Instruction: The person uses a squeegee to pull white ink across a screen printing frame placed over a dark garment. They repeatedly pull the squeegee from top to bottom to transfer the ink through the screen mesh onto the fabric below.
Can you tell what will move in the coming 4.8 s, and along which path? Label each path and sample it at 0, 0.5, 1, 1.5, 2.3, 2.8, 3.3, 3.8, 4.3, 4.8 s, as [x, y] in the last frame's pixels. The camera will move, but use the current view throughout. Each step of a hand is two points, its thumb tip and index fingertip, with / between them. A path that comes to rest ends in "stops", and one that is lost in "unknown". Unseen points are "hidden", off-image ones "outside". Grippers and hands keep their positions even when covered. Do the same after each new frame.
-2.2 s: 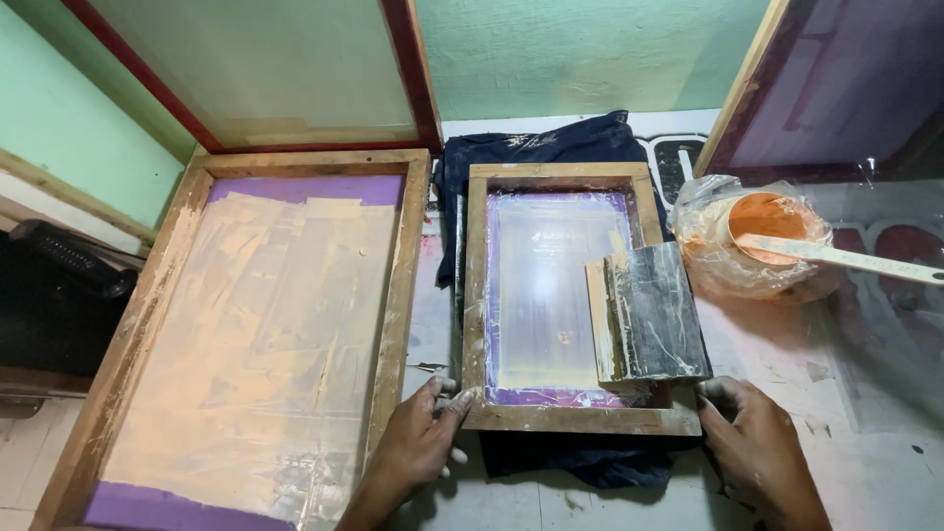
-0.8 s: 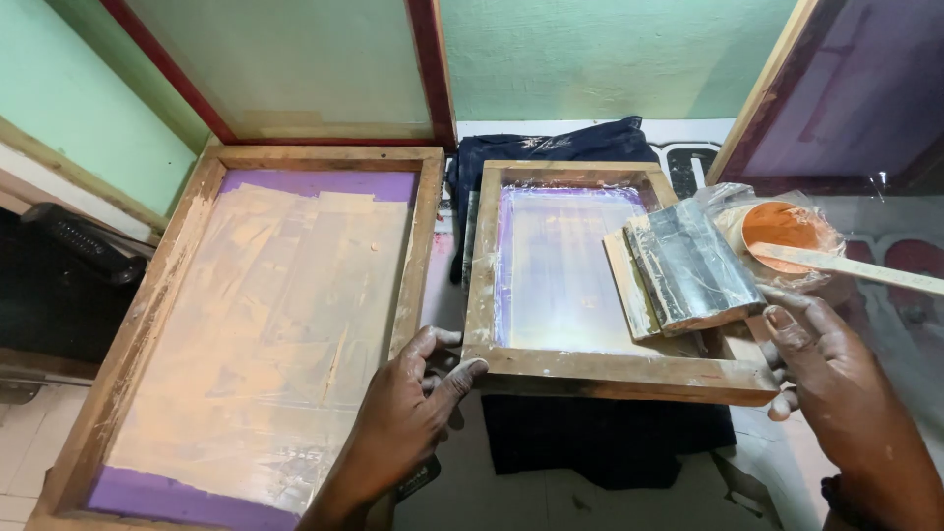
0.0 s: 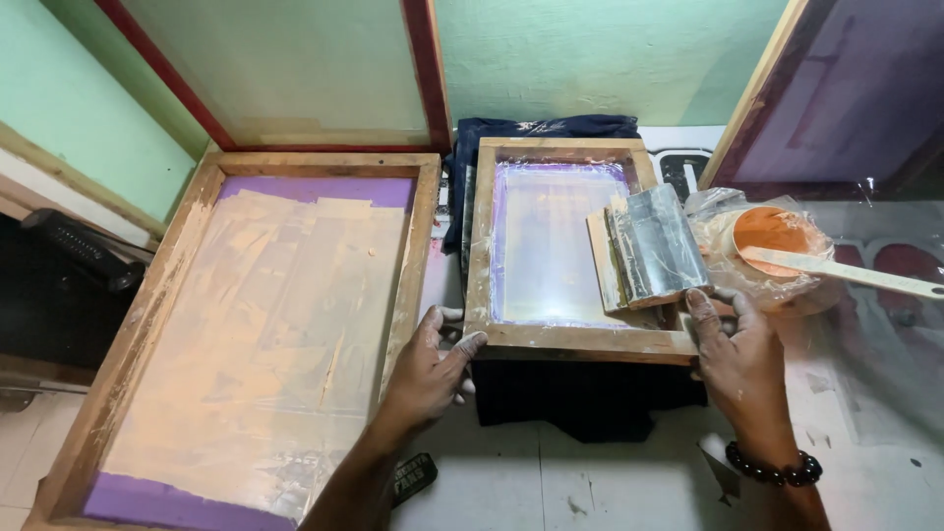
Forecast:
small wooden screen printing frame: [569, 243] [578, 239] [582, 220] [589, 205] [569, 252] stops
ink-stained squeegee: [646, 251] [652, 238] [663, 215] [659, 188] [626, 234] [603, 175] [569, 222] [563, 167] [574, 255] [562, 248]
left hand: [483, 334]/[466, 326] [477, 314]/[463, 313] [483, 289]/[454, 253] [482, 254]/[467, 252] [496, 290]/[484, 284] [529, 198]/[539, 158] [548, 227]/[550, 233] [544, 169]/[550, 168] [543, 263]/[548, 250] [526, 272]/[533, 261]
right hand: [692, 294]/[694, 294] [719, 261]/[702, 269] [735, 239]/[729, 256] [755, 230]/[737, 229] [645, 243]/[678, 216] [630, 197]/[642, 166] [588, 237]/[578, 226] [588, 189]/[577, 154] [594, 256]/[601, 253] [582, 256]/[579, 260]

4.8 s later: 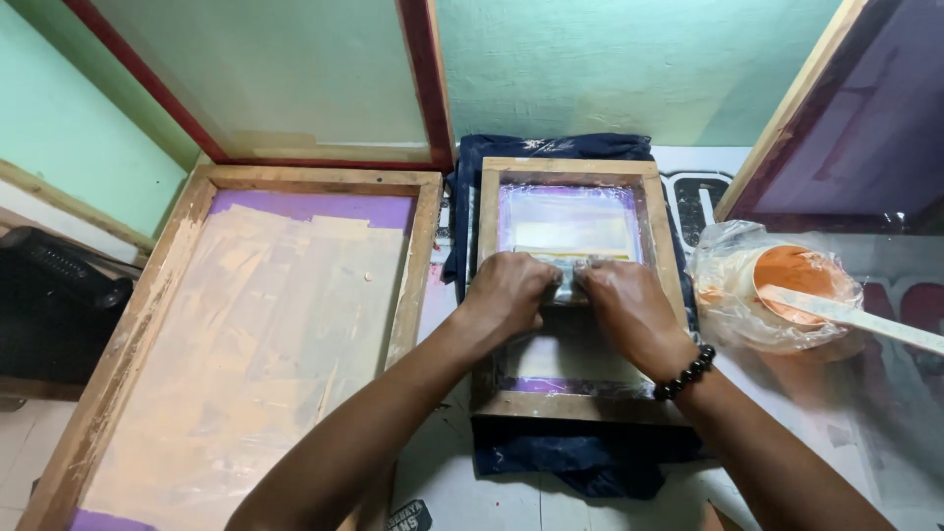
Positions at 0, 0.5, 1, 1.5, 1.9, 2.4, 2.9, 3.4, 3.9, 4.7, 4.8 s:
ink-stained squeegee: [569, 276] [575, 219] [586, 293] [586, 299] [575, 211] [580, 261] [582, 234] [585, 205] [578, 242] [590, 313] [591, 262]
left hand: [531, 305]/[540, 293] [545, 218]/[555, 220] [551, 298]/[557, 293] [541, 321]/[555, 306] [544, 213]/[555, 212] [545, 263]/[559, 258] [559, 250]/[562, 245] [547, 219]/[558, 212] [539, 248]/[554, 244] [549, 318]/[563, 312] [545, 279]/[557, 261]
right hand: [591, 290]/[589, 294] [589, 235]/[593, 216] [618, 294]/[611, 287] [616, 314]/[612, 311] [583, 227]/[593, 216] [598, 264]/[610, 262] [602, 246]/[602, 236] [601, 229]/[614, 219] [581, 250]/[599, 252] [619, 329]/[614, 317] [623, 283]/[623, 272]

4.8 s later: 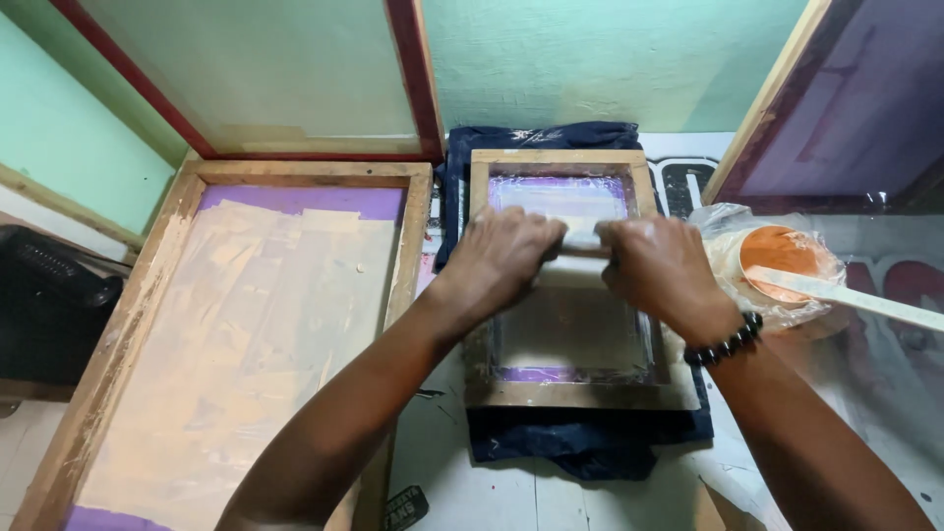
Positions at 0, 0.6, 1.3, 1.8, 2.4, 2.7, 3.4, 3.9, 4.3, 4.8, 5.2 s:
ink-stained squeegee: [581, 248] [573, 239] [562, 262] [562, 185] [575, 271] [588, 235] [566, 185] [566, 244] [583, 239] [580, 286] [557, 192]
left hand: [535, 265]/[547, 247] [532, 240]/[551, 232] [522, 284]/[537, 274] [531, 190]/[541, 184] [535, 284]/[549, 273] [554, 242]/[561, 233] [529, 194]/[542, 186] [539, 252]/[538, 246] [559, 248]/[558, 238] [550, 294]/[548, 291] [535, 208]/[534, 195]
right hand: [613, 268]/[613, 258] [579, 255]/[599, 244] [586, 271]/[580, 267] [577, 210]/[586, 193] [586, 266]/[604, 271] [596, 255]/[607, 242] [583, 210]/[597, 199] [579, 260]/[590, 243] [600, 253]/[606, 235] [621, 299]/[615, 288] [562, 215]/[577, 191]

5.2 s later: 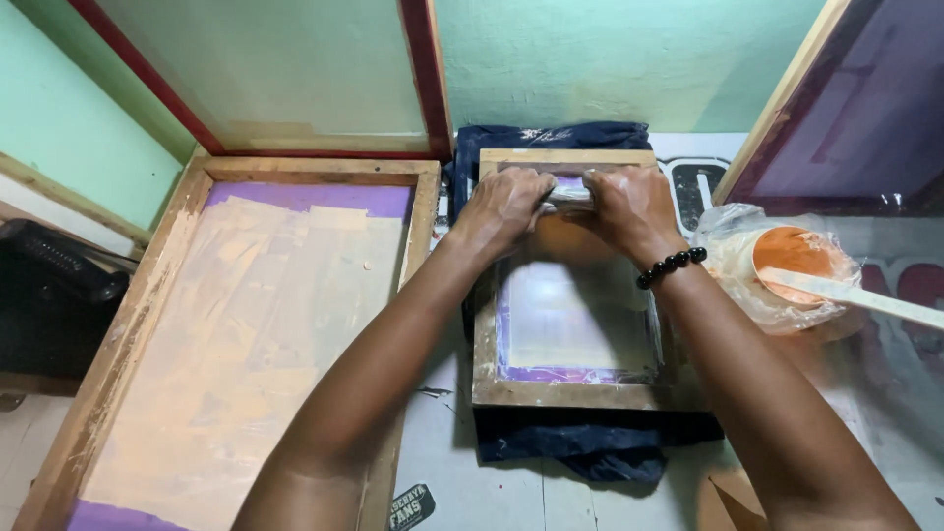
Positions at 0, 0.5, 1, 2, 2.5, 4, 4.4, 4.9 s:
ink-stained squeegee: [569, 193] [589, 288] [581, 310] [594, 309] [593, 227] [592, 213] [587, 264] [576, 249]
left hand: [547, 209]/[546, 196] [549, 311]/[557, 283] [536, 336]/[548, 316] [558, 326]/[569, 304] [560, 240]/[564, 232] [548, 227]/[556, 221] [537, 289]/[554, 264] [537, 274]/[539, 260]
right hand: [574, 216]/[589, 192] [613, 291]/[613, 287] [624, 324]/[618, 318] [616, 308]/[613, 299] [617, 244]/[622, 234] [615, 240]/[627, 224] [617, 281]/[624, 272] [601, 263]/[600, 256]

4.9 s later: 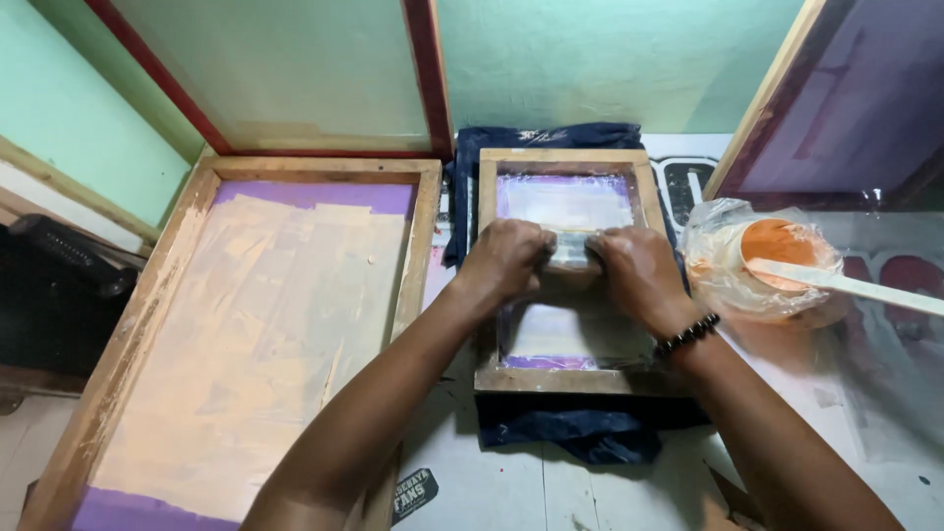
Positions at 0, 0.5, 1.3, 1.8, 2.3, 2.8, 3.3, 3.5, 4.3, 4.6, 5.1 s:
ink-stained squeegee: [571, 249] [576, 196] [581, 328] [591, 341] [596, 342] [596, 342] [591, 326] [592, 327] [600, 330] [603, 328] [608, 336]
left hand: [534, 274]/[535, 259] [537, 208]/[545, 198] [535, 364]/[548, 333] [564, 387]/[559, 342] [532, 433]/[457, 332] [506, 421]/[465, 338] [456, 419]/[450, 312] [450, 416]/[450, 311] [483, 383]/[459, 324] [485, 359]/[467, 343] [487, 369]/[467, 345]
right hand: [595, 261]/[594, 255] [606, 219]/[611, 204] [627, 357]/[612, 323] [644, 392]/[617, 342] [611, 415]/[626, 353] [631, 413]/[654, 346] [632, 395]/[648, 332] [631, 395]/[652, 334] [641, 391]/[682, 328] [708, 367]/[704, 337] [696, 386]/[700, 332]

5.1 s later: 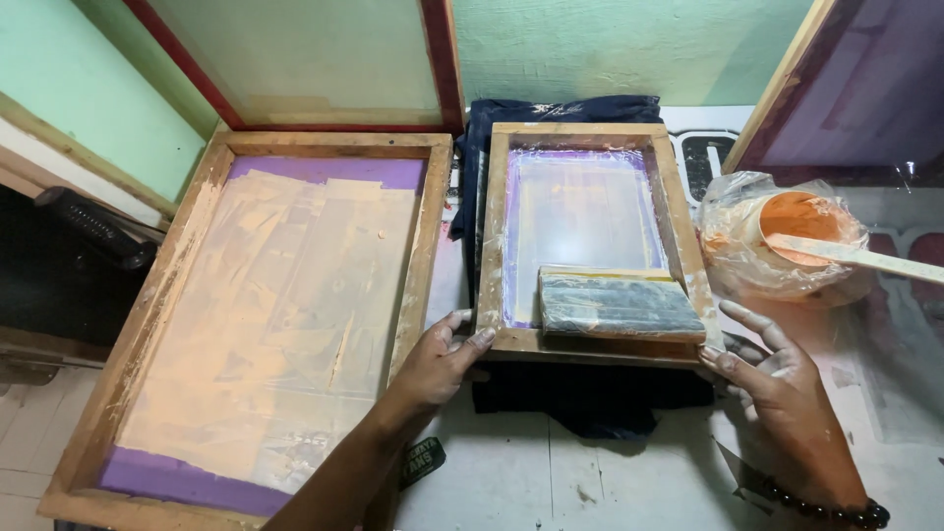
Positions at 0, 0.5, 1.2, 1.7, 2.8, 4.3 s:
small wooden screen printing frame: [587, 237] [591, 231] [580, 221] [578, 205] [572, 213] [571, 217]
ink-stained squeegee: [617, 305] [627, 286] [612, 276] [609, 263] [593, 277] [564, 143]
dark navy garment: [587, 395] [587, 395] [576, 379] stops
left hand: [492, 335]/[474, 313] [518, 391]/[469, 300] [483, 369]/[449, 287] [435, 323]/[479, 300] [485, 320]/[468, 291] [517, 171]/[528, 138]
right hand: [705, 356]/[712, 303] [729, 326]/[725, 297] [708, 315]/[702, 279] [710, 312]/[711, 279] [687, 320]/[680, 293] [612, 169]/[605, 146]

